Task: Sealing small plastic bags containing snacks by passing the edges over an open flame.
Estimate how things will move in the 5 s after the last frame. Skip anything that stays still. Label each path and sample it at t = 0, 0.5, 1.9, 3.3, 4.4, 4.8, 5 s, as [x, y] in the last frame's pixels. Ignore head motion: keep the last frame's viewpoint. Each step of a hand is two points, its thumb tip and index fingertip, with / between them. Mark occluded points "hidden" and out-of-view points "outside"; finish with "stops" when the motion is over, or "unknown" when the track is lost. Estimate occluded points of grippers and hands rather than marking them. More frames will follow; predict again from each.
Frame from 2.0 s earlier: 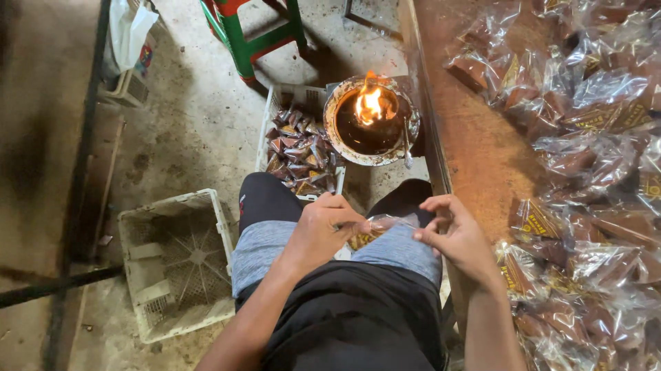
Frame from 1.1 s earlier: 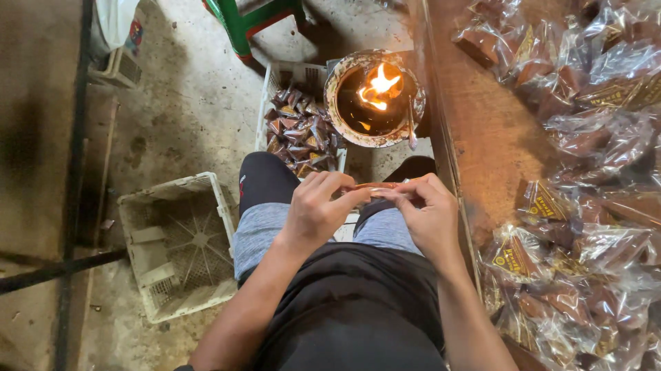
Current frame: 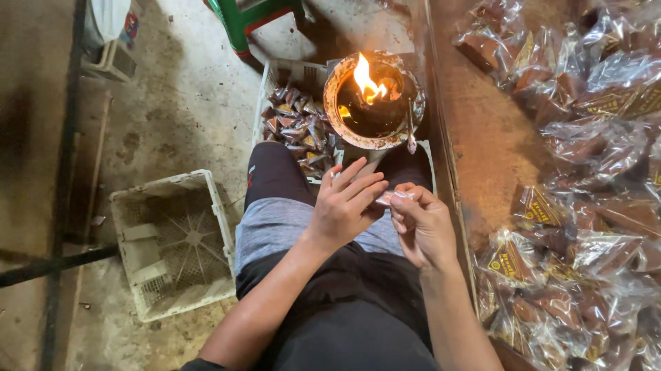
triangular brown snack in clear bag: [390, 198] [380, 201] [360, 130] hidden hidden hidden hidden
triangular brown snack in clear bag: [538, 208] [538, 208] [538, 208] hidden [590, 218] [378, 194] [379, 215]
left hand: [386, 197]/[387, 184] [376, 202]/[376, 193] [377, 126]/[372, 133] [329, 171]/[295, 134] [335, 175]/[336, 164] [390, 196]/[386, 176] [380, 196]/[366, 162]
right hand: [392, 199]/[406, 205] [394, 202]/[407, 209] [420, 185]/[420, 178] [513, 186]/[532, 183] [590, 201]/[613, 196] [394, 205]/[407, 198] [386, 197]/[379, 195]

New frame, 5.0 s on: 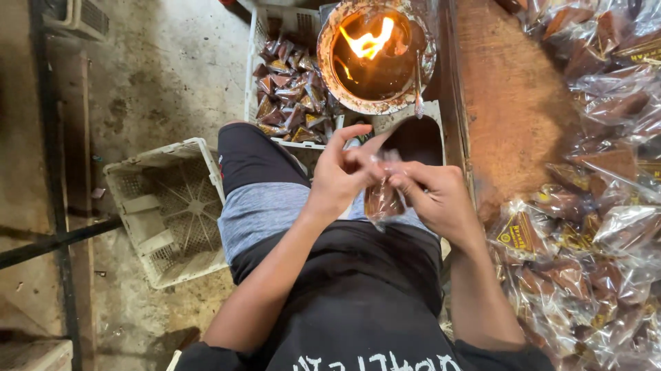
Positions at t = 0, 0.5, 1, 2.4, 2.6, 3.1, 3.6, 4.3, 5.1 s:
triangular brown snack in clear bag: [382, 191] [369, 178] [374, 180] [388, 157] [387, 155] [373, 160] [368, 151] [356, 109] [361, 99]
left hand: [383, 170]/[367, 130] [355, 126]/[352, 130] [372, 146]/[366, 154] [364, 152]/[359, 158] [364, 157]/[356, 159] [354, 150]/[347, 153] [348, 138]/[338, 143] [362, 117]/[360, 121] [374, 86]/[371, 101]
right hand: [389, 173]/[381, 171] [364, 197]/[370, 153] [376, 192]/[409, 130] [418, 146]/[436, 135] [431, 135]/[452, 128] [400, 151]/[400, 158] [392, 155]/[396, 154] [448, 150]/[463, 137] [428, 156]/[428, 153]

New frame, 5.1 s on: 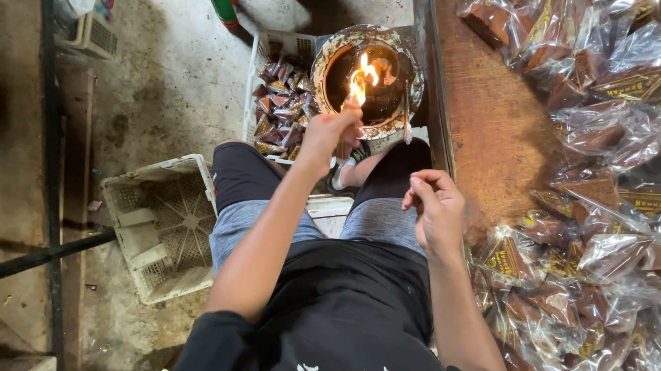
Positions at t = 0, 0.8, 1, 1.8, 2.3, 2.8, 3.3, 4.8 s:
triangular brown snack in clear bag: [348, 124] [360, 196] [317, 167] hidden hidden hidden hidden hidden
triangular brown snack in clear bag: [544, 227] [544, 227] [544, 227] [545, 226] [530, 214] [370, 192] [375, 202] [365, 275]
left hand: [362, 111]/[361, 124] [367, 219]/[371, 168] [327, 193]/[312, 159] [318, 169]/[313, 152] [337, 176]/[337, 160] [392, 197]/[376, 157] [367, 167]/[389, 150] [370, 267]/[393, 251]
right hand: [414, 178]/[415, 176] [360, 184]/[374, 177] [384, 186]/[394, 182] [526, 218]/[576, 216] [505, 195]/[529, 200] [393, 212]/[408, 184] [384, 199]/[385, 181] [390, 237]/[393, 252]

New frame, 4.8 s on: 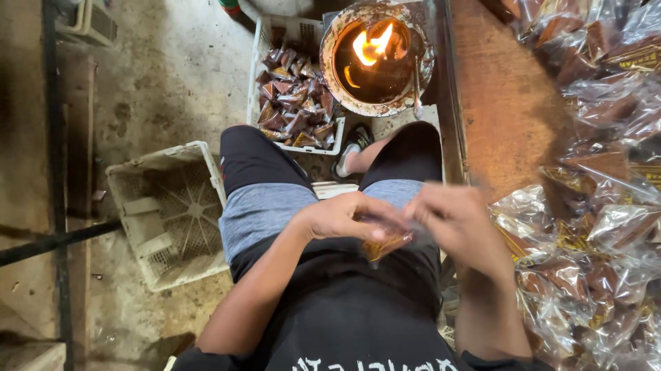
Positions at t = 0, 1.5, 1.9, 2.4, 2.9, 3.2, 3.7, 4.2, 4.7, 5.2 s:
triangular brown snack in clear bag: [385, 239] [377, 158] [363, 156] [376, 161] [367, 177] [376, 170] [362, 89] [363, 93] [380, 162] [362, 173]
left hand: [386, 238]/[408, 223] [355, 154]/[351, 155] [340, 136]/[342, 140] [377, 163]/[376, 146] [386, 171]/[381, 179] [386, 182]/[385, 182] [373, 94]/[371, 101] [373, 104]/[370, 107] [390, 181]/[381, 172] [378, 191]/[380, 144]
right hand: [406, 206]/[409, 222] [422, 159]/[405, 173] [394, 159]/[395, 171] [406, 158]/[414, 166] [384, 213]/[378, 150] [383, 201]/[379, 136] [418, 169]/[427, 133] [403, 169]/[407, 154] [384, 151]/[389, 151] [373, 171]/[387, 163]

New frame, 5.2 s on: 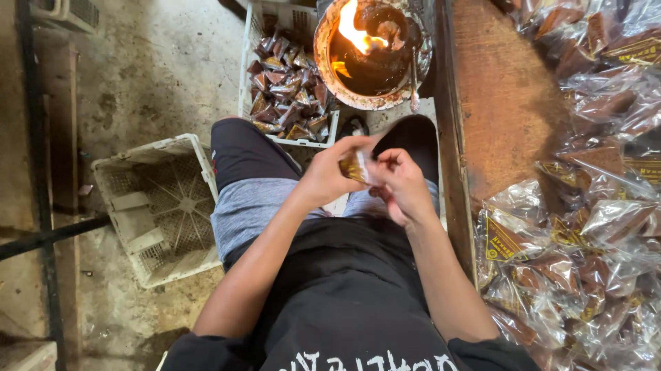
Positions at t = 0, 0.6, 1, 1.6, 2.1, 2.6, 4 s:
triangular brown snack in clear bag: [618, 224] [626, 211] [632, 202] [368, 171] [386, 189] [379, 176] [360, 151]
left hand: [372, 187]/[374, 138] [317, 141]/[302, 120] [322, 144]/[323, 131] [378, 166]/[371, 142] [382, 167]/[382, 172] [371, 166]/[365, 164] [340, 136]/[336, 142]
right hand: [367, 165]/[381, 158] [604, 184]/[608, 214] [626, 195]/[643, 188] [396, 178]/[399, 173] [390, 175]/[411, 153] [392, 179]/[398, 167] [382, 158]/[388, 153]

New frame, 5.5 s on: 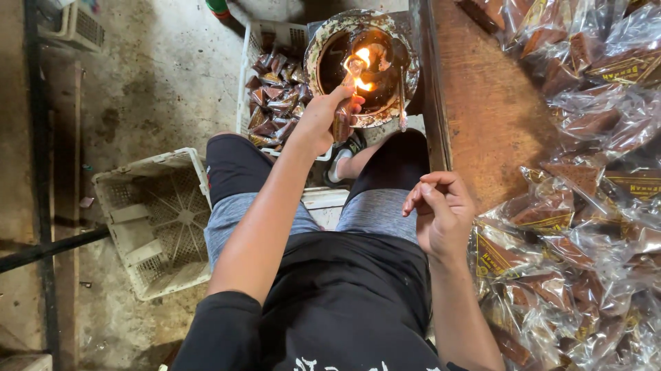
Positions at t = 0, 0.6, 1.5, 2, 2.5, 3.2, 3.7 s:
triangular brown snack in clear bag: [345, 111] [364, 169] [336, 187] hidden hidden hidden hidden
triangular brown snack in clear bag: [541, 209] [541, 209] [541, 209] [539, 209] [522, 189] [392, 232] [380, 250]
left hand: [355, 87]/[356, 101] [373, 171]/[372, 183] [338, 204]/[335, 172] [303, 158]/[274, 127] [338, 166]/[333, 143] [389, 215]/[390, 213] [355, 182]/[360, 163]
right hand: [425, 185]/[425, 180] [374, 160]/[374, 158] [367, 199]/[382, 177] [515, 208]/[542, 213] [496, 168]/[560, 159] [392, 231]/[399, 178] [402, 219]/[400, 226]

